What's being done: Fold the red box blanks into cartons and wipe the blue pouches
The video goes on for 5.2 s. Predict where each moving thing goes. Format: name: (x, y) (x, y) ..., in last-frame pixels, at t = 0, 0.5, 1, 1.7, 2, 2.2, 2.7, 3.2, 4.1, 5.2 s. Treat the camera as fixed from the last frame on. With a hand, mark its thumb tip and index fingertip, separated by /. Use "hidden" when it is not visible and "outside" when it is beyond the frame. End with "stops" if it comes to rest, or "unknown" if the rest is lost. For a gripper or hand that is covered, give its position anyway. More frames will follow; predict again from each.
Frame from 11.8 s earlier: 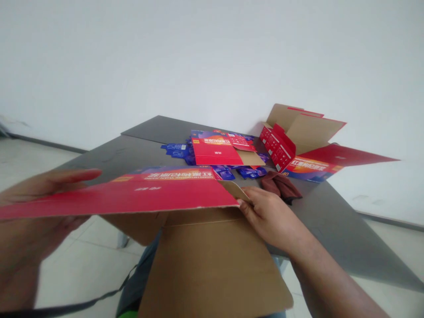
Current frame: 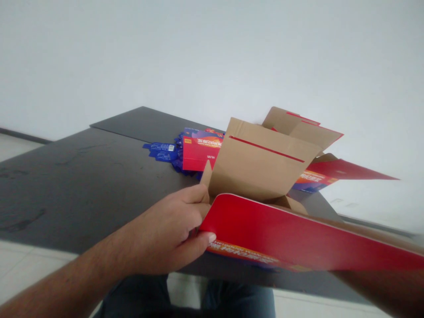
red printed cardboard carton: (265, 221) (261, 220) (259, 213) (258, 221) (248, 216) (251, 216) (246, 214) (255, 216) (261, 217) (259, 218)
left hand: (210, 233)/(214, 236) (213, 230)/(208, 237) (206, 231)/(229, 216) (206, 237)/(225, 216) (200, 233)/(218, 214) (201, 238)/(225, 216) (200, 235)/(220, 213) (203, 236)/(224, 216) (211, 234)/(226, 226) (206, 225)/(216, 215)

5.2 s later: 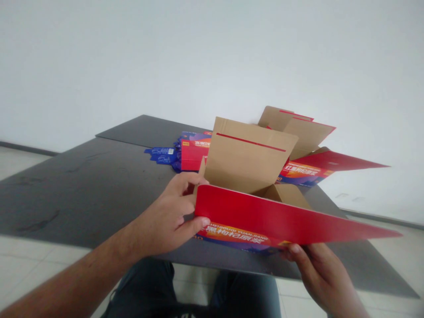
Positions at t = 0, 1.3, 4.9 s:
red printed cardboard carton: (252, 208) (294, 66) (222, 111)
left hand: (202, 215)/(211, 207) (166, 153)/(164, 148) unknown
right hand: (289, 245)/(282, 244) (311, 111)/(307, 102) unknown

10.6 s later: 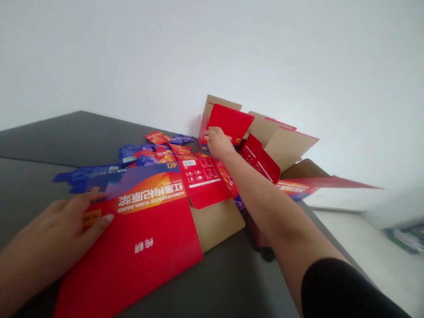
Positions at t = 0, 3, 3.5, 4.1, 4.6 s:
red printed cardboard carton: (225, 126) (233, 133) stops
flat red box blank: (149, 216) hidden hidden (124, 301) outside

